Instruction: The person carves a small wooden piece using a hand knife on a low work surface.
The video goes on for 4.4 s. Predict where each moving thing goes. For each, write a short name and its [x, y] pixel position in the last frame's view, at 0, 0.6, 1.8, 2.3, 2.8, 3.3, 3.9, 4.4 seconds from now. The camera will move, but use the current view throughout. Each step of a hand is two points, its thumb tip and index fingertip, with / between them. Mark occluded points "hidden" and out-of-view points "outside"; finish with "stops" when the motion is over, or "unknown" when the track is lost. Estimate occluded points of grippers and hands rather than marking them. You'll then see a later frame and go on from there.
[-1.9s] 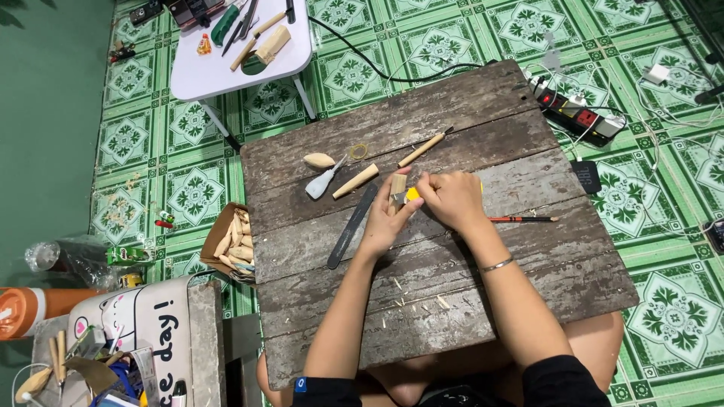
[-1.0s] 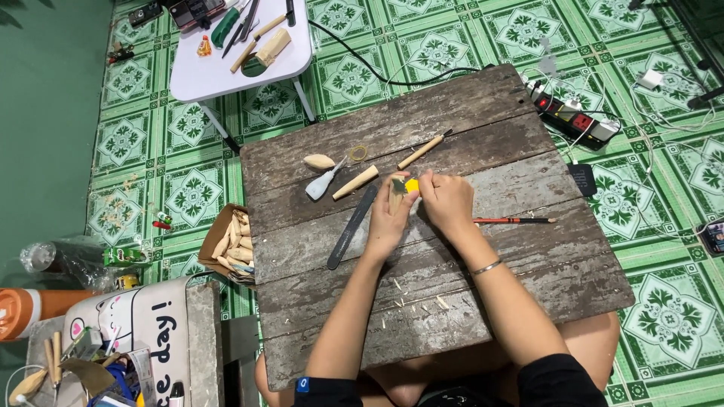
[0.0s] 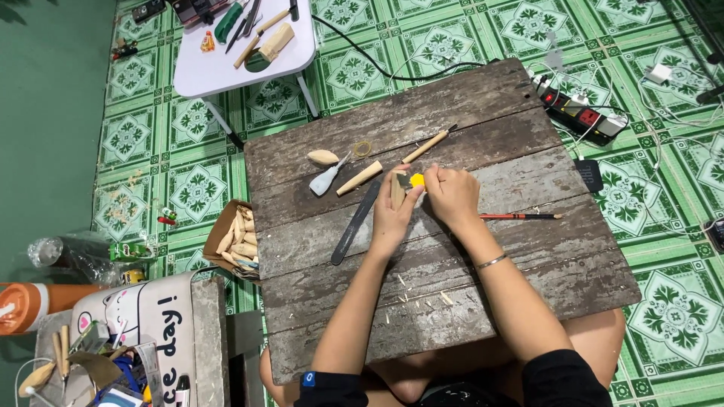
left hand: [424, 185]/[409, 163] [424, 188]/[412, 170] [424, 191]/[406, 166] [421, 188]/[408, 169] [391, 184]/[396, 169] [386, 175]/[394, 161] [419, 200]/[396, 163] [423, 197]/[398, 154]

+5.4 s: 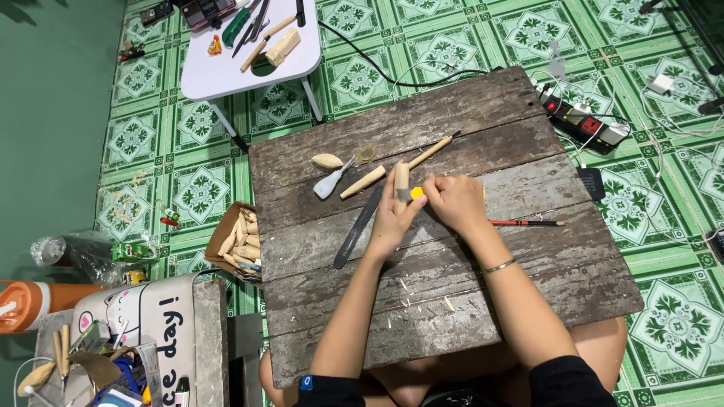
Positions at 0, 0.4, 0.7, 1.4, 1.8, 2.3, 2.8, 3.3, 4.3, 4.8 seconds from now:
left hand: [427, 196]/[400, 161] [427, 198]/[404, 161] [427, 195]/[403, 160] [424, 198]/[399, 170] [426, 198]/[401, 171] [425, 185]/[403, 166] [428, 197]/[404, 171] [425, 187]/[404, 167] [425, 188]/[403, 171] [388, 180]/[389, 168]

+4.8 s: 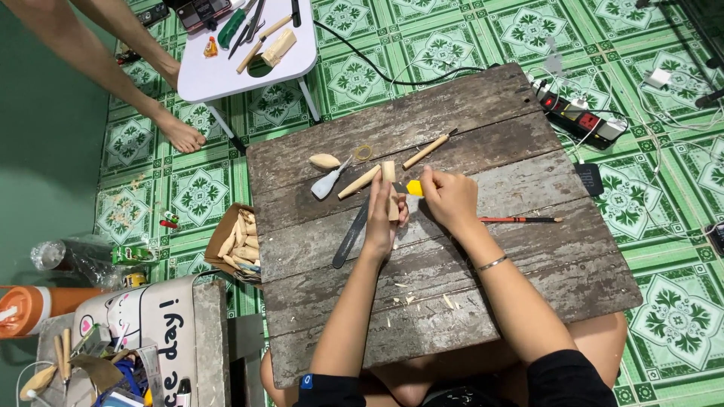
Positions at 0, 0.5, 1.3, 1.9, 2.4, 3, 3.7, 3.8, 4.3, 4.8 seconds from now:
left hand: [384, 180]/[385, 168] [418, 205]/[397, 168] [419, 199]/[395, 166] [418, 191]/[395, 166] [422, 198]/[400, 169] [423, 196]/[398, 172] [424, 195]/[397, 171] [423, 196]/[397, 170] [426, 199]/[401, 169] [425, 193]/[400, 169]

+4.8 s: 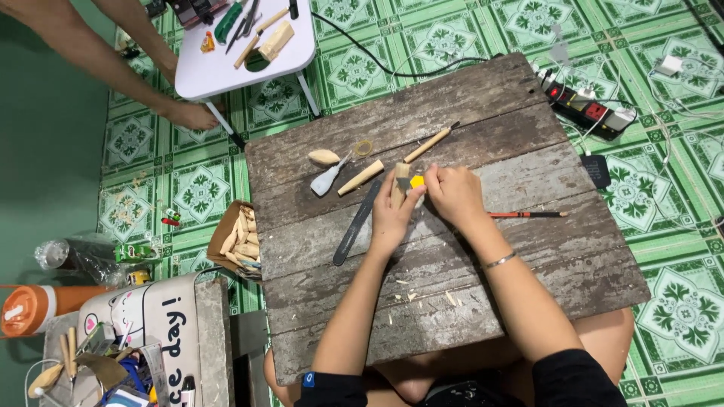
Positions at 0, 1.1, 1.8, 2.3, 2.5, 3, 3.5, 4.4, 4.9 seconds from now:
yellow utility knife: [417, 181] [428, 171] [417, 183] [412, 189] [416, 185] [420, 181] [420, 189] [420, 182] [421, 183]
left hand: [426, 188]/[401, 164] [396, 182]/[404, 165] [426, 192]/[399, 164] [420, 194]/[400, 165] [424, 192]/[410, 167] stops
right hand: [427, 169]/[437, 193] [441, 153]/[444, 185] [429, 167]/[439, 188] [423, 173]/[435, 194] [428, 167]/[438, 193] [426, 161]/[436, 191] [428, 170]/[440, 195] [435, 166]/[441, 189] [433, 165]/[444, 189]

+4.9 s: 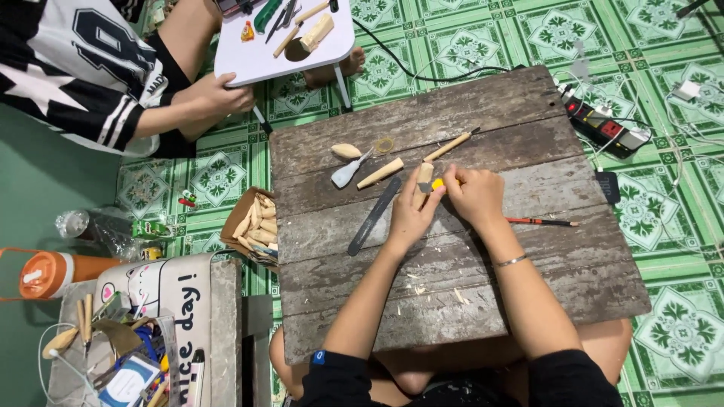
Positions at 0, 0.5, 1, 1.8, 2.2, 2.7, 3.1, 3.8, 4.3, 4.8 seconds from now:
small wooden block: [423, 184] [422, 183] [420, 182] [407, 178] [408, 177] [405, 177] [409, 177] [405, 178] [410, 179] [411, 177]
left hand: [444, 190]/[424, 166] [441, 192]/[419, 168] [436, 192]/[419, 168] [432, 186]/[411, 160] [433, 183]/[412, 162] [430, 178]/[411, 159] [429, 184]/[412, 159] [429, 183]/[412, 158] [433, 185]/[419, 171] [433, 190]/[417, 160]
right hand: [452, 167]/[460, 192] [452, 166]/[457, 195] [446, 164]/[451, 192] [449, 160]/[452, 182] [452, 162]/[458, 188] [452, 161]/[454, 186] [452, 162]/[461, 188] [449, 165]/[457, 189] [454, 161]/[464, 187] [435, 165]/[449, 190]

